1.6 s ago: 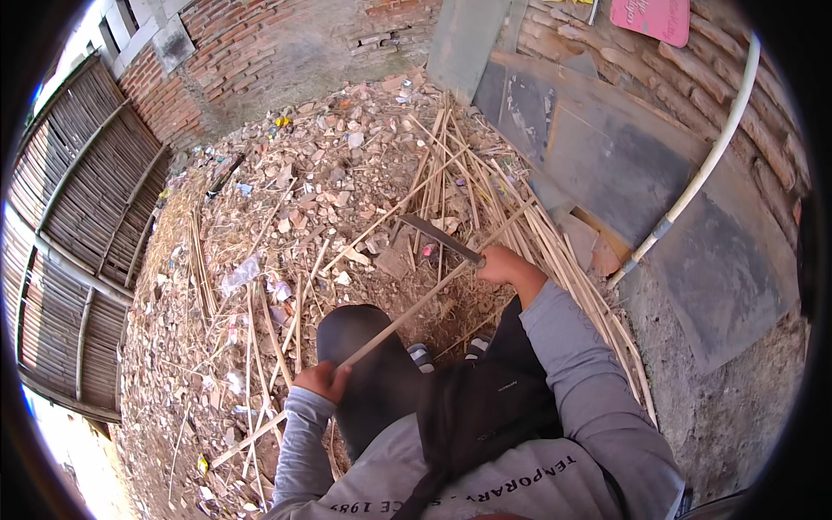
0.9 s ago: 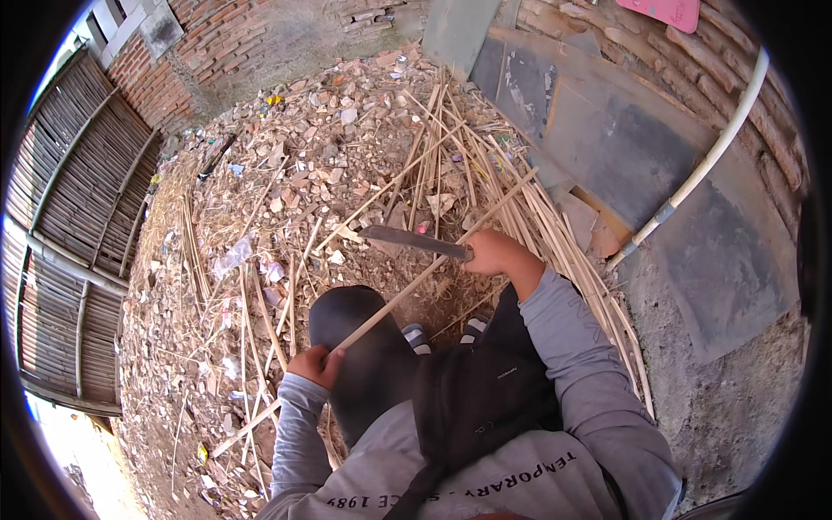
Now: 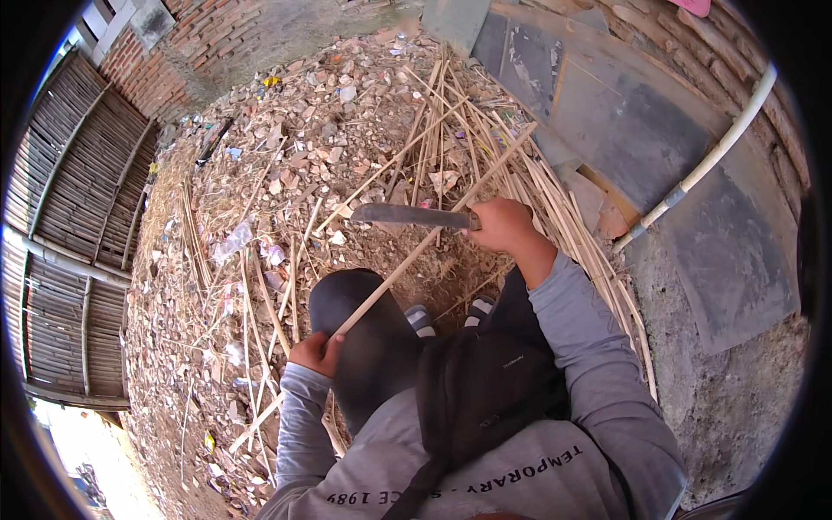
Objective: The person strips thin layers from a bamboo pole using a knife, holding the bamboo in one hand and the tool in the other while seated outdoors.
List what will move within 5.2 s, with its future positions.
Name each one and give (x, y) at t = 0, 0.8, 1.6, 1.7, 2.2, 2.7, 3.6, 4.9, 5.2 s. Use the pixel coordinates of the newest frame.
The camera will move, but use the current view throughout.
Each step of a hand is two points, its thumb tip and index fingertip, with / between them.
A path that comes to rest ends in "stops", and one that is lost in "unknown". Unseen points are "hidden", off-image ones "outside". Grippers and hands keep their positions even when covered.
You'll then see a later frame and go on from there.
long dark-bladed knife: (421, 216) (423, 214) (430, 199) (429, 205) (428, 206) (428, 207) (427, 206) (418, 222) (424, 215)

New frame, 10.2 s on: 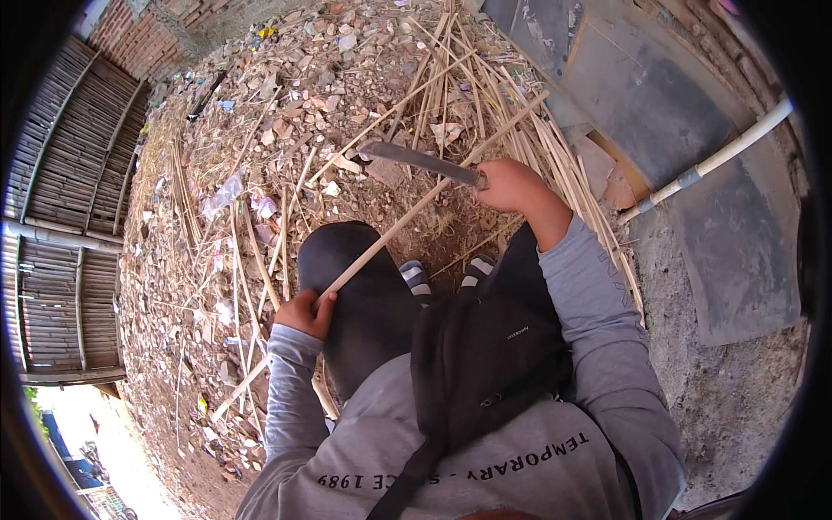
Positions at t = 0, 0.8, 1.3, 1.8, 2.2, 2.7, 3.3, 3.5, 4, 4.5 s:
long dark-bladed knife: (425, 161) (423, 169) (424, 170) (425, 163) (426, 161) (429, 166) (412, 197) (426, 167) (424, 167) (423, 174)
right hand: (480, 199)/(485, 185) (482, 199)/(485, 187) (482, 202)/(484, 189) (481, 201)/(484, 190) (483, 201)/(483, 189) (485, 205)/(483, 192) (477, 217)/(475, 202) (481, 206)/(482, 193) stops

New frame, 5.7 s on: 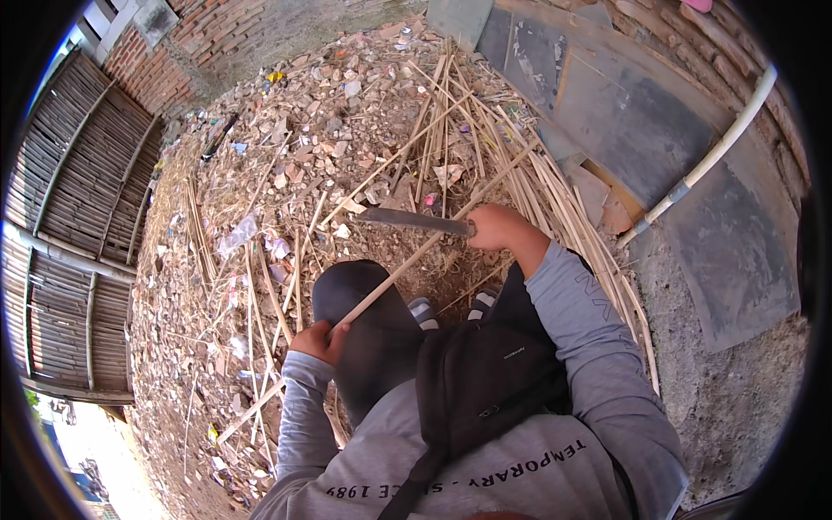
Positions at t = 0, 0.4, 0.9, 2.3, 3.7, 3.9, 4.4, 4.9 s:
long dark-bladed knife: (420, 220) (420, 221) (428, 199) (430, 199) (450, 176) (436, 199) (406, 228) (418, 206)
long thin bamboo strip: (380, 289) (381, 289) (382, 285) (364, 307) (371, 296) (373, 294) (379, 302) (378, 292)
left hand: (346, 326)/(328, 341) (346, 327)/(327, 341) (344, 327)/(327, 341) (353, 328)/(340, 337) (349, 327)/(336, 339) (350, 326)/(337, 335) (335, 351)/(329, 365) (329, 347)/(331, 361)
right hand: (475, 243)/(475, 231) (471, 245)/(476, 229) (480, 231)/(480, 222) (483, 226)/(488, 220) (483, 223)/(490, 217) (478, 235)/(485, 221) (465, 250)/(471, 237) (470, 249)/(474, 232)

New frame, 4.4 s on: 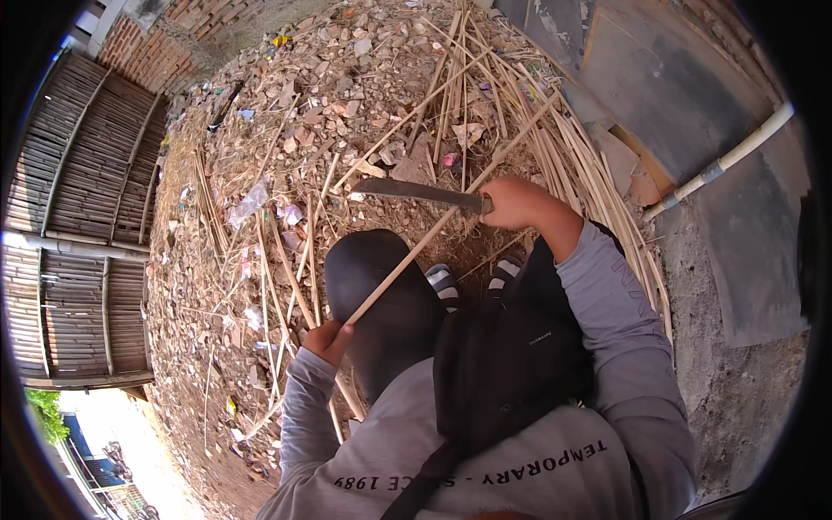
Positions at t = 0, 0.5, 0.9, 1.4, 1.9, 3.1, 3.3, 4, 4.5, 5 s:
long dark-bladed knife: (425, 192) (438, 169) (431, 187) (416, 213) (433, 189) (442, 156) (438, 176) (435, 184) (435, 176) (436, 174)
long thin bamboo strip: (397, 272) (395, 260) (388, 254) (388, 250) (398, 250) (399, 244) (400, 247) (398, 253) (395, 249) (396, 245)
left hand: (350, 325)/(344, 339) (344, 320)/(346, 334) (342, 316)/(345, 334) (344, 319)/(339, 333) (349, 327)/(339, 339) (346, 320)/(337, 331) stops
right hand: (489, 217)/(495, 202) (495, 216)/(499, 197) (490, 221)/(495, 208) (480, 231)/(484, 214) (493, 209)/(499, 191) (495, 210)/(499, 196) (492, 211)/(497, 192) (487, 222)/(495, 207) (488, 220)/(494, 203) (492, 214)/(500, 198)

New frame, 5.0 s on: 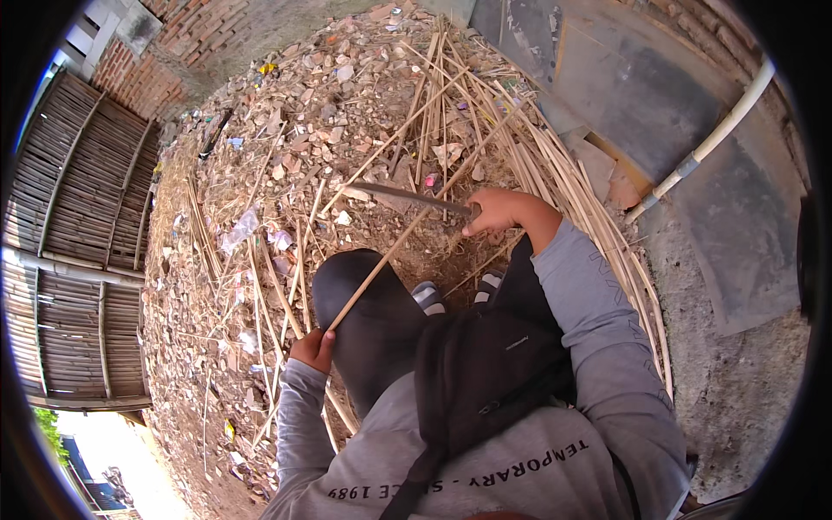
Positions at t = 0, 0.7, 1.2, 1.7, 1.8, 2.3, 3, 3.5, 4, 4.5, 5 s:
long dark-bladed knife: (413, 196) (411, 193) (420, 191) (429, 170) (418, 198) (424, 178) (416, 181) (432, 163) (418, 179) stops
left hand: (333, 331)/(323, 345) (327, 352)/(326, 365) (327, 349)/(323, 364) (327, 346)/(323, 361) (326, 345)/(322, 361) (327, 346)/(323, 360) stops
right hand: (468, 230)/(476, 214) (464, 231)/(469, 213) (470, 230)/(476, 213) (469, 217)/(481, 205) (468, 232)/(477, 216) (468, 223)/(479, 206) (466, 222)/(474, 203) (470, 212)/(480, 201) (467, 224)/(475, 210) stops

